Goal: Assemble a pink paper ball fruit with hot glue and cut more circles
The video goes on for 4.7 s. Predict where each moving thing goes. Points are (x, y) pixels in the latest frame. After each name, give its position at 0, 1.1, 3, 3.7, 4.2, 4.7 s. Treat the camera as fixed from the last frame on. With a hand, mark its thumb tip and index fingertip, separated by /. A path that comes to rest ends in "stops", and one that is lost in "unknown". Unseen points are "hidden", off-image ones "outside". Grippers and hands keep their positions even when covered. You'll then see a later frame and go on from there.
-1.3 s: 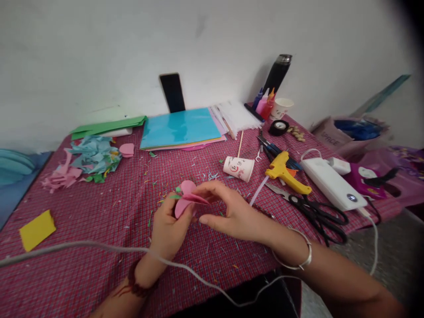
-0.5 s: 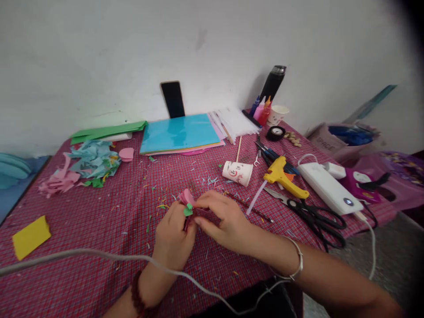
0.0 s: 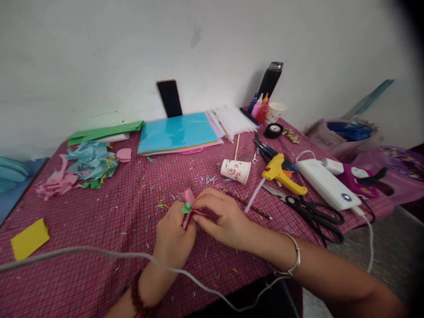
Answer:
pink paper fruit with green leaves: (190, 208) (193, 207) (193, 204) (195, 208) (200, 208) (203, 205)
left hand: (189, 215)/(190, 222) (198, 206)/(192, 201) unknown
right hand: (196, 214)/(193, 215) (196, 215)/(191, 198) (207, 209)/(202, 212) (198, 212)/(201, 214) (206, 197)/(209, 203) (208, 197)/(210, 201)

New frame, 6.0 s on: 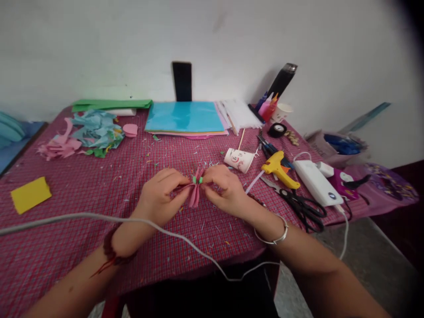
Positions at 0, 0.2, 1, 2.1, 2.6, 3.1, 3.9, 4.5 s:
pink paper fruit with green leaves: (196, 185) (188, 194) (182, 185) (187, 189) (189, 187) (186, 196) (183, 182) (186, 184)
left hand: (189, 185)/(190, 190) (180, 194)/(180, 202) (173, 191)/(176, 194) (176, 192)/(182, 196) (178, 192)/(184, 192) (182, 191)/(175, 199) (185, 189)/(182, 198) (193, 194)/(185, 202)
right hand: (203, 184)/(202, 189) (194, 193)/(194, 194) (198, 185)/(194, 190) (195, 192)/(196, 192) (197, 188)/(195, 188) (191, 195)/(195, 195) (191, 187)/(195, 193) (187, 196)/(194, 199)

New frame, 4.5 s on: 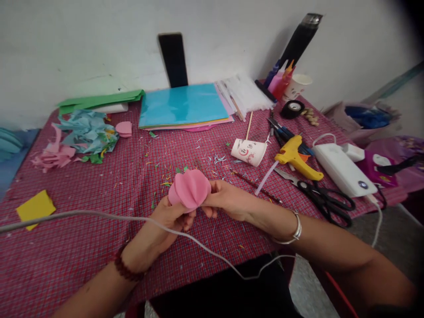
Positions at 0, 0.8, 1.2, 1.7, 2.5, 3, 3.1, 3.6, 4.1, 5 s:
left hand: (198, 202)/(191, 209) (197, 201)/(194, 197) (195, 200)/(193, 207) (195, 201)/(190, 212) (197, 205)/(191, 216) (197, 204)/(192, 214) (196, 204)/(192, 215) (187, 202)/(186, 215) (192, 202)/(194, 207) (185, 191)/(189, 186)
right hand: (192, 204)/(200, 206) (203, 186)/(213, 198) (196, 199)/(202, 201) (210, 178)/(209, 177) (202, 194)/(209, 197) (205, 202)/(205, 199) (203, 201)/(201, 196) (206, 189)/(214, 202) (201, 203)/(198, 199) (196, 209)/(201, 206)

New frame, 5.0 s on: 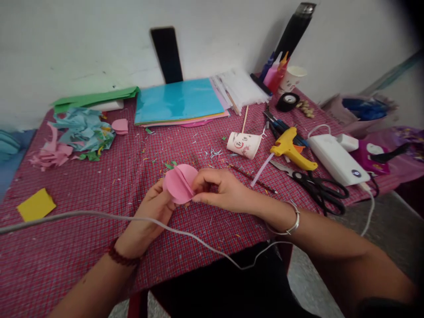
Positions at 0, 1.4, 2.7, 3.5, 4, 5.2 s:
pink paper fruit with green leaves: (181, 183) (179, 185) (193, 191) (188, 186) (193, 185) (189, 183)
left hand: (182, 184)/(186, 179) (186, 204)/(170, 205) (175, 198)/(186, 196) (177, 194)/(190, 192) (198, 199)/(193, 194) (197, 198)/(194, 196)
right hand: (192, 200)/(197, 197) (196, 201)/(199, 194) (199, 191)/(201, 199) (198, 180)/(205, 186) (198, 175)/(205, 185) (191, 194)/(200, 193)

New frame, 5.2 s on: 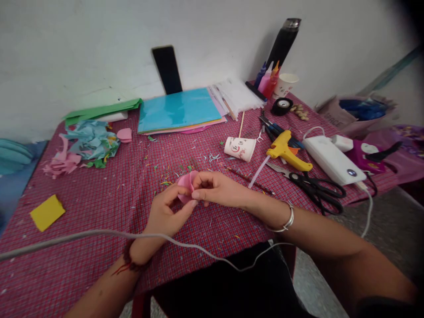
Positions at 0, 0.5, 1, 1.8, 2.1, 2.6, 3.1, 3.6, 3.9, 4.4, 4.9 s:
pink paper fruit with green leaves: (188, 185) (189, 187) (190, 188) (186, 190) (185, 188) (189, 191) (188, 194) (187, 194) (189, 194) (188, 204) (187, 207)
left hand: (195, 200)/(193, 199) (193, 197)/(192, 202) (185, 194)/(185, 206) (186, 199)/(187, 205) (183, 198)/(188, 200) (168, 202)/(164, 200) (179, 210)/(167, 207) (178, 211)/(174, 204) (179, 206)/(177, 200) (181, 200)/(176, 213) (174, 203)/(172, 220)
right hand: (189, 196)/(198, 195) (191, 197)/(200, 200) (199, 188)/(204, 188) (191, 196)/(195, 200) (190, 199)/(195, 205) (196, 185)/(202, 196) (196, 185)/(197, 196) (198, 186)/(198, 197) (197, 187)/(200, 199) (196, 198)/(197, 207) (192, 197)/(195, 206)

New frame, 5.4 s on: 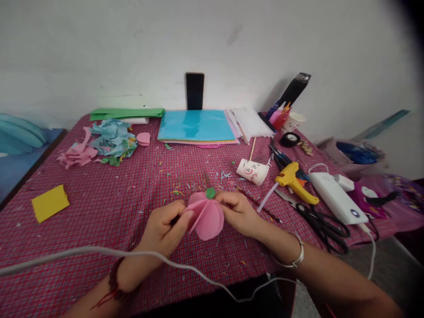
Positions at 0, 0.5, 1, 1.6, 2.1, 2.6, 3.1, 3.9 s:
pink paper fruit with green leaves: (205, 215) (205, 209) (202, 213) (205, 212) (207, 207) (206, 206) (202, 213) (194, 196)
left hand: (193, 212)/(186, 229) (194, 212)/(185, 219) (193, 213)/(199, 211) (200, 216)/(199, 223) (192, 212)/(196, 202) (203, 217)/(198, 217) (198, 218)/(197, 230) (183, 203)/(192, 203)
right hand: (212, 205)/(215, 216) (211, 207)/(221, 213) (209, 211)/(217, 219) (210, 212)/(216, 220) (213, 205)/(221, 213) (211, 208)/(212, 215) (208, 216)/(207, 222) (215, 212)/(210, 206)

